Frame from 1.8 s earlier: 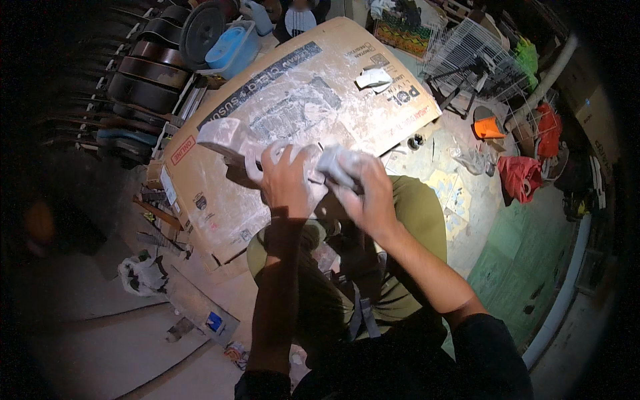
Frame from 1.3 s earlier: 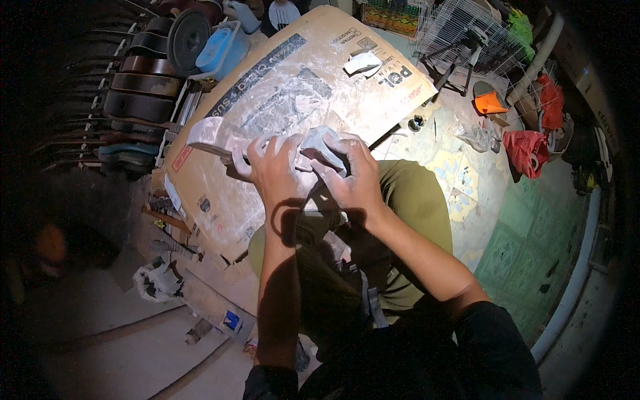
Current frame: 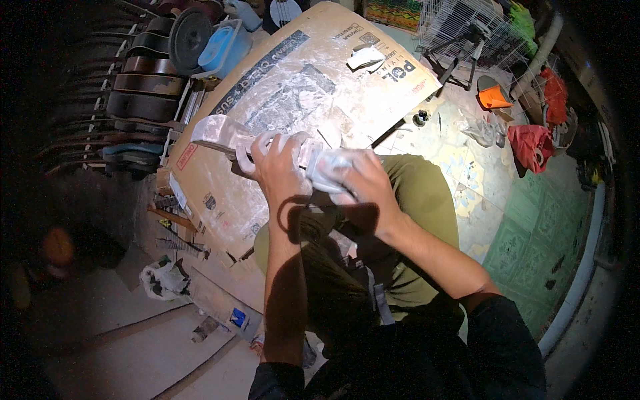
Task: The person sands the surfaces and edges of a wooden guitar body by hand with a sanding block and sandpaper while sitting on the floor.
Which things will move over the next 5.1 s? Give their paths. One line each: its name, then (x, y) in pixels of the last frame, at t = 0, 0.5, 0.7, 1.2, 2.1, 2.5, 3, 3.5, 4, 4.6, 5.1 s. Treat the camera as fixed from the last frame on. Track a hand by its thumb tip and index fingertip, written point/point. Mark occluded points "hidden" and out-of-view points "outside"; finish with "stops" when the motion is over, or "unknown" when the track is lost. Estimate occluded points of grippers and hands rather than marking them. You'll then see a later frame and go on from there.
dusty wooden guitar body: (246, 146) (247, 148) (246, 146) (246, 145) (252, 144) (254, 147) (252, 151) (262, 149) (252, 144) (250, 150) (244, 153)
sanding block with sandpaper: (330, 171) (330, 170) (329, 159) (327, 151) (335, 138) (334, 151) (330, 160) (355, 100) (365, 116) (354, 120) (363, 166)
left hand: (294, 158)/(300, 135) (288, 155)/(301, 134) (290, 156)/(301, 134) (294, 154)/(299, 134) (301, 150)/(305, 130) (302, 151)/(307, 130) (305, 154)/(308, 132) (326, 160)/(306, 136) (308, 141)/(300, 136) (299, 145)/(288, 141) (308, 164)/(292, 144)
right hand: (335, 180)/(331, 155) (335, 180)/(329, 153) (334, 173)/(331, 149) (334, 173)/(329, 147) (337, 156)/(334, 131) (339, 161)/(337, 137) (340, 169)/(339, 145) (348, 113)/(355, 92) (356, 119)/(367, 106) (345, 123)/(353, 110) (363, 188)/(361, 163)

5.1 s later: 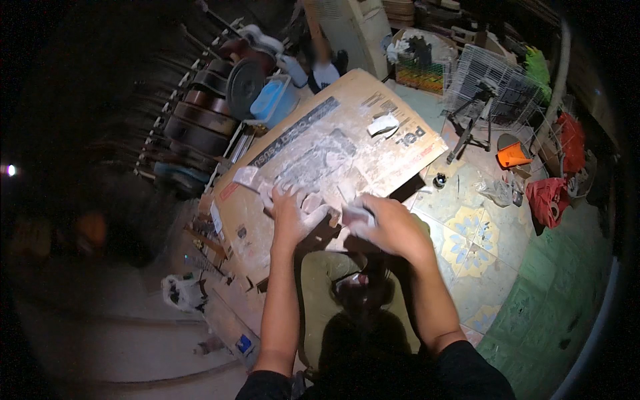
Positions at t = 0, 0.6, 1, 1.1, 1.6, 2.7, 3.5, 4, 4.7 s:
dusty wooden guitar body: (276, 194) (288, 192) (284, 190) (285, 192) (292, 196) (291, 188) (290, 194) stops
sanding block with sandpaper: (357, 214) (323, 300) (357, 208) (356, 210) (343, 211) (347, 193) (339, 213) (369, 167) (341, 216)
left hand: (323, 210)/(313, 193) (326, 204)/(312, 189) (321, 199)/(312, 192) (331, 204)/(313, 195) (328, 204)/(323, 202) (331, 200)/(328, 197) (329, 205)/(327, 200) (332, 204)/(325, 197) (333, 209)/(324, 195)
right hand: (354, 230)/(357, 211) (310, 348)/(305, 329) (350, 226)/(355, 197) (354, 222)/(358, 192) (348, 223)/(341, 200) (347, 215)/(349, 191) (342, 223)/(342, 201) (360, 181)/(368, 159) (346, 225)/(340, 202)

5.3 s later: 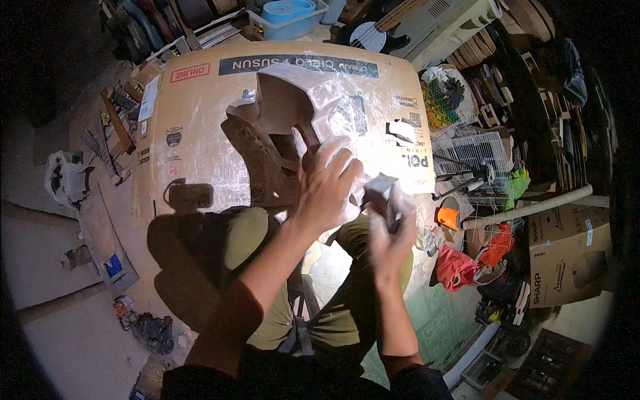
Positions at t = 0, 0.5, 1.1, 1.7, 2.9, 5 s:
dusty wooden guitar body: (300, 133) (299, 135) (306, 132) (307, 131) (310, 130) (315, 135)
sanding block with sandpaper: (382, 196) (362, 213) (375, 202) (384, 193) (365, 205) (397, 197)
right hand: (372, 214)/(392, 195) (360, 226)/(376, 205) (370, 223)/(389, 201) (368, 216)/(388, 194) (363, 221)/(381, 199) (394, 193)/(406, 190)

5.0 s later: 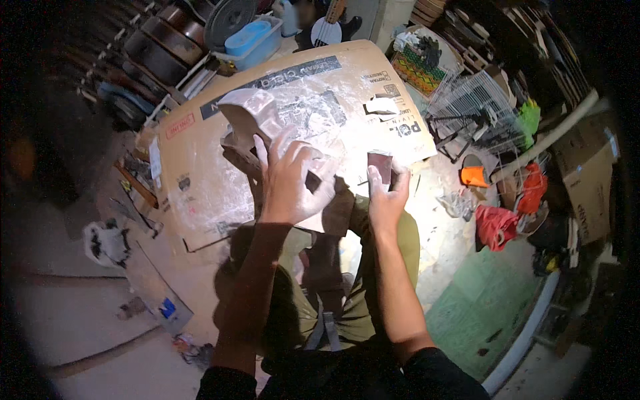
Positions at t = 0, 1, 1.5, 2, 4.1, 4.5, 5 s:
dusty wooden guitar body: (273, 143) (279, 144) (285, 144) (258, 150) (260, 151) (264, 148) (252, 167)
sanding block with sandpaper: (380, 169) (370, 168) (368, 169) (361, 184) (324, 187) (333, 182) (336, 186)
left hand: (330, 177)/(317, 161) (312, 149)/(301, 141) (297, 169)/(303, 138) (268, 160)/(277, 149) (275, 152)/(282, 146) (278, 150)/(283, 146) (259, 172)/(265, 164)
right hand: (375, 167)/(388, 160) (364, 166)/(371, 160) (362, 167)/(369, 161) (353, 188)/(366, 169) (328, 197)/(334, 177) (321, 184)/(340, 172) (325, 193)/(342, 179)

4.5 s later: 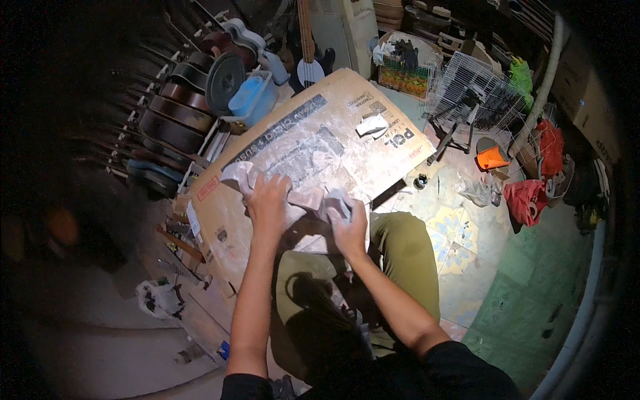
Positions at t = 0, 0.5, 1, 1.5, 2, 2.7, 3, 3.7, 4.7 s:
dusty wooden guitar body: (272, 192) (266, 210) (263, 233) (262, 235) (259, 238) (262, 236) (263, 233) (262, 230) (267, 233)
sanding block with sandpaper: (336, 206) (338, 209) (312, 242) (330, 247) (322, 243) (314, 247) (319, 244) (317, 237) (330, 231)
left hand: (283, 191)/(287, 187) (273, 213)/(277, 205) (272, 245)/(270, 236) (285, 253)/(269, 239) (280, 259)/(270, 248) (279, 253)/(266, 243) (270, 250)/(265, 241) (270, 237)/(269, 226) (271, 251)/(267, 244)
right hand: (327, 210)/(340, 196) (330, 217)/(342, 201) (308, 254)/(308, 231) (324, 256)/(325, 236) (318, 253)/(323, 232) (315, 255)/(322, 239) (316, 248)/(325, 235) (312, 241)/(324, 230) (318, 249)/(318, 228)

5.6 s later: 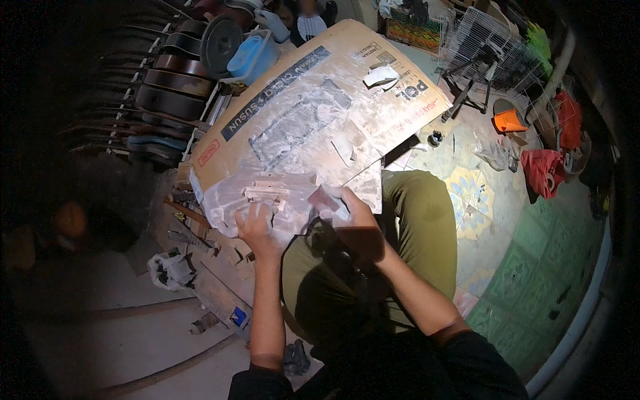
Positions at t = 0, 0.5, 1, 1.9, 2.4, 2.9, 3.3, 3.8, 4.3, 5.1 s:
dusty wooden guitar body: (263, 198) (265, 197) (265, 195) (264, 190) (264, 194) (268, 187) (267, 185) (274, 179) (281, 133) (252, 167)
sanding block with sandpaper: (327, 203) (299, 205) (346, 196) (316, 198) (324, 189) (335, 194) (323, 187) (357, 178) (370, 170) (278, 138)
left hand: (277, 211)/(268, 206) (276, 212)/(271, 203) (270, 208)/(271, 198) (276, 198)/(272, 186) (268, 204)/(269, 190) (269, 197)/(271, 185) (270, 187)/(273, 180) (273, 180)/(279, 167) (267, 156)/(244, 127) (266, 193)/(246, 160)
right hand: (325, 215)/(326, 191) (315, 228)/(298, 198) (336, 210)/(335, 183) (324, 217)/(307, 188) (322, 200)/(328, 182) (324, 200)/(338, 189) (316, 193)/(333, 180) (349, 179)/(362, 170) (358, 178)/(374, 155) (265, 168)/(266, 134)

